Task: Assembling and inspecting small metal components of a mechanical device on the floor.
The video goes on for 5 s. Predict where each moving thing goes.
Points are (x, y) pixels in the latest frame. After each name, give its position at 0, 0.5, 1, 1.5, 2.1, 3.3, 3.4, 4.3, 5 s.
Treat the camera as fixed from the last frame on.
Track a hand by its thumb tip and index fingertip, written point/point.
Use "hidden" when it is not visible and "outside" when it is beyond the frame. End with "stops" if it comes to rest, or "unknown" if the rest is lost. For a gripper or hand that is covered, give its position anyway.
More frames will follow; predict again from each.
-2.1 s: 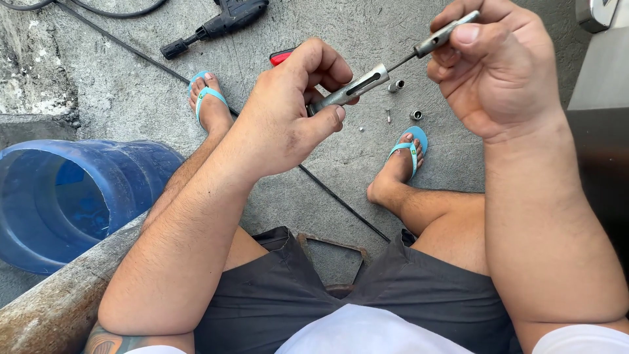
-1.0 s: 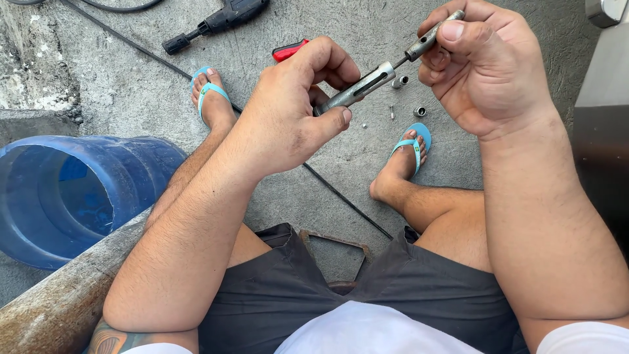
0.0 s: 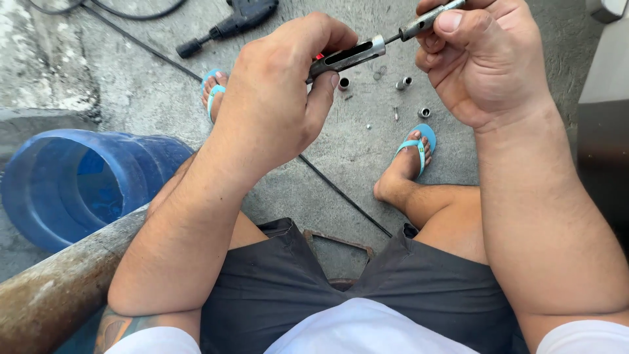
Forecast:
slotted metal sleeve: (348, 57) (366, 41) (377, 56) (375, 50) (382, 50) (383, 75) (380, 73) (359, 81) (358, 83)
metal plunger rod: (421, 26) (479, 1) outside (484, 1) (473, 3) (427, 30) (424, 30) (407, 45) (406, 49)
left hand: (330, 75)/(342, 47) (323, 67)/outside (344, 75)/outside (342, 72)/outside (348, 70)/outside (364, 103)/(379, 39) (360, 103)/(378, 43) (340, 106)/(357, 63) (344, 112)/(356, 67)
right hand: (444, 25)/(437, 21) (517, 5)/(508, 5) (526, 9)/(518, 7) (519, 8)/(508, 9) (512, 9)/(503, 9) (451, 29)/(435, 27) (447, 26)/(430, 30) (435, 32)/(417, 32) (435, 38)/(425, 33)

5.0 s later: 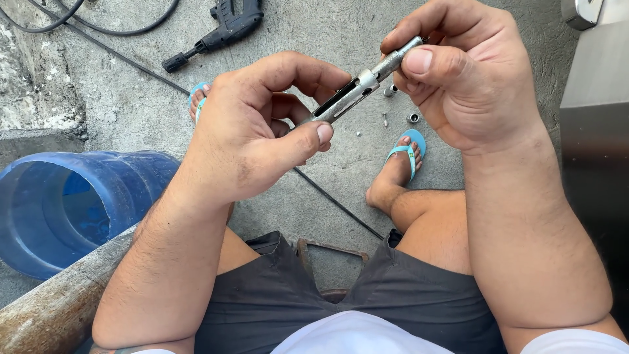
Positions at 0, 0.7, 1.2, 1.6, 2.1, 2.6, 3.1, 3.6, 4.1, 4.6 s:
metal plunger rod: (389, 64) (386, 64) (376, 61) (373, 62) (362, 57) (368, 72) (375, 67) (364, 68) (363, 67) (354, 83)
small metal screw: hidden hidden hidden hidden (404, 56) (408, 53) (412, 51) (417, 49) (388, 68) (358, 87)
left hand: (328, 131)/(339, 85) (332, 128)/(338, 79) (329, 114)/(341, 73) (335, 111)/(352, 61) (329, 110)/(348, 60) (331, 117)/(354, 70) (329, 124)/(355, 72) (329, 120)/(353, 70) stops
right hand: (417, 54)/(407, 48) (407, 48)/(399, 52) (391, 55)/(385, 57) (387, 49)/(375, 54) (409, 65)/(398, 43) (381, 76)/(376, 64) (395, 59)/(394, 61) (424, 50)/(419, 34) (385, 65)/(390, 54) (367, 80)/(359, 77)

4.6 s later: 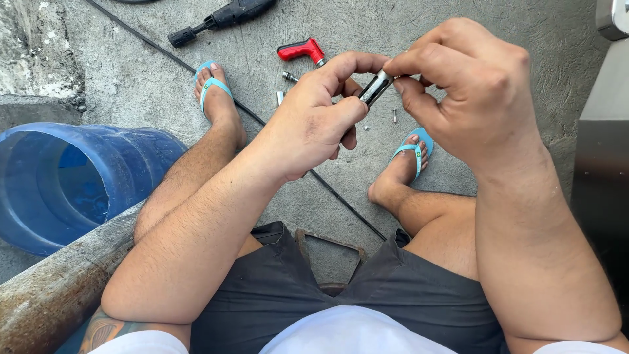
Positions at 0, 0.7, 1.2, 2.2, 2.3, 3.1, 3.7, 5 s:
slotted metal sleeve: (369, 93) (378, 103) (365, 86) (373, 84) stops
metal plunger rod: (387, 73) (413, 72) (396, 49) (401, 49) (400, 49) (398, 48) (398, 40) (387, 55)
small metal screw: (395, 78) (407, 82) (393, 59) (401, 64) (399, 66) (405, 59) (409, 53) (388, 77)
left hand: (362, 110)/(388, 64) (368, 117)/(402, 73) (359, 104)/(386, 53) (360, 105)/(390, 50) (359, 106)/(390, 48) (359, 102)/(387, 47) (363, 110)/(377, 47) (367, 77)/(372, 73)
right hand: (405, 71)/(399, 66) (430, 76)/(429, 43) (452, 41)/(462, 28) (411, 76)/(426, 57) (411, 77)/(422, 60) (431, 79)/(431, 66) (423, 70)/(432, 56) (394, 84)/(411, 77)

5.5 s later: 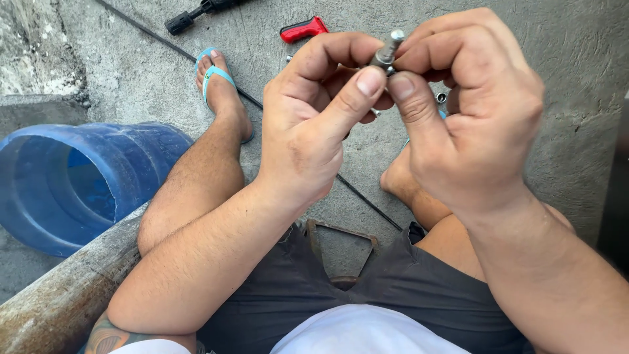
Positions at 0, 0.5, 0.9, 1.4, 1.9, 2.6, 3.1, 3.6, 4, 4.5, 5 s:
slotted metal sleeve: (381, 63) (375, 64) (389, 72) (396, 102) (385, 83) (379, 93) (377, 92) (389, 89) (402, 79) (406, 76) (413, 74)
metal plunger rod: (390, 47) (383, 48) (398, 60) (432, 62) (417, 51) (418, 67) (406, 77) (416, 73) (439, 43) (441, 38) (445, 42)
small metal screw: (390, 70) (387, 70) hidden hidden hidden hidden hidden (396, 89) (423, 63) hidden hidden
left hand: (370, 78)/(372, 66) (367, 78)/(364, 67) (377, 89)/(375, 78) (391, 118)/(410, 70) (381, 91)/(393, 56) (372, 104)/(382, 64) (377, 94)/(379, 62) (377, 94)/(382, 65) (382, 105)/(406, 71) (390, 104)/(409, 78) (400, 108)/(410, 56)
right hand: (407, 78)/(416, 79) (408, 84)/(416, 80) (402, 77)/(426, 78) (428, 89)/(447, 44) (427, 62)/(434, 48) (423, 72)/(435, 57) (429, 93)/(429, 83) (431, 77)/(433, 67) (446, 44)/(458, 28) (430, 70)/(459, 32) (434, 72)/(474, 35)

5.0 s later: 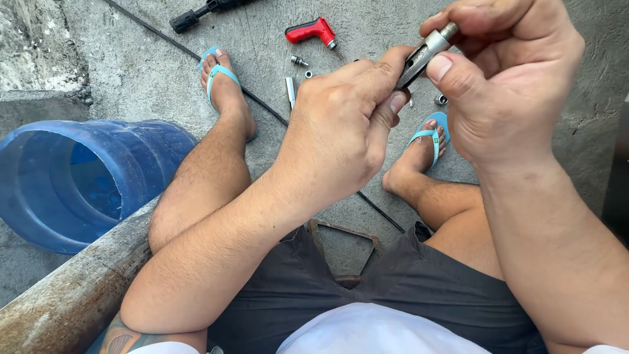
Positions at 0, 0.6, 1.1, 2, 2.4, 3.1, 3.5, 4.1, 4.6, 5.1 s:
slotted metal sleeve: (417, 64) (409, 60) (406, 76) (409, 66) (432, 24) (421, 0) outside outside outside outside
metal plunger rod: (448, 32) (416, 48) (413, 63) (447, 27) (369, 42) (326, 33) (310, 33) (323, 25) (312, 29) (311, 34)
left hand: (403, 98)/(414, 46) (399, 94)/(409, 32) (403, 109)/(417, 56) (399, 96)/(413, 54) (346, 52)/(340, 56) (374, 35)/(358, 18) (364, 31)/(337, 17) (369, 16)/outside (359, 15)/outside (358, 23)/(334, 3)
right hand: (437, 62)/(477, 26) (420, 67)/(460, 5) (429, 69)/(466, 24) (446, 33)/(445, 27) (532, 14)/(518, 23) outside (446, 11)/outside outside outside outside

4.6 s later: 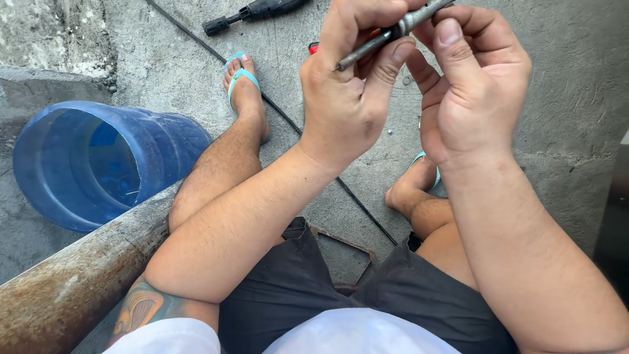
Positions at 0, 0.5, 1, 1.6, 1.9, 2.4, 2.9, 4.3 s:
slotted metal sleeve: (425, 13) (434, 23) (461, 44) (447, 42) (427, 40) (412, 37) (423, 41) (512, 108)
metal plunger rod: (366, 49) (365, 53) (399, 73) (467, 46) (468, 64) (456, 65) (459, 64) (544, 113)
small metal screw: hidden (459, 8) (459, 25) (460, 42) (460, 50) (435, 59) (451, 55) hidden
left hand: (410, 43)/(395, 25) (409, 50)/(394, 31) (443, 72)/(429, 56) (376, 11)/(376, 18) (408, 61)/outside (412, 56)/outside (388, 29)/(391, 2) (306, 111)/(289, 95)
right hand: (452, 24)/(453, 22) (447, 33)/(470, 1) (474, 52)/(470, 44) (486, 61)/(482, 55) (483, 67)/(480, 55) (476, 63)/(468, 56) (477, 61)/(464, 51) (524, 116)/(534, 108)

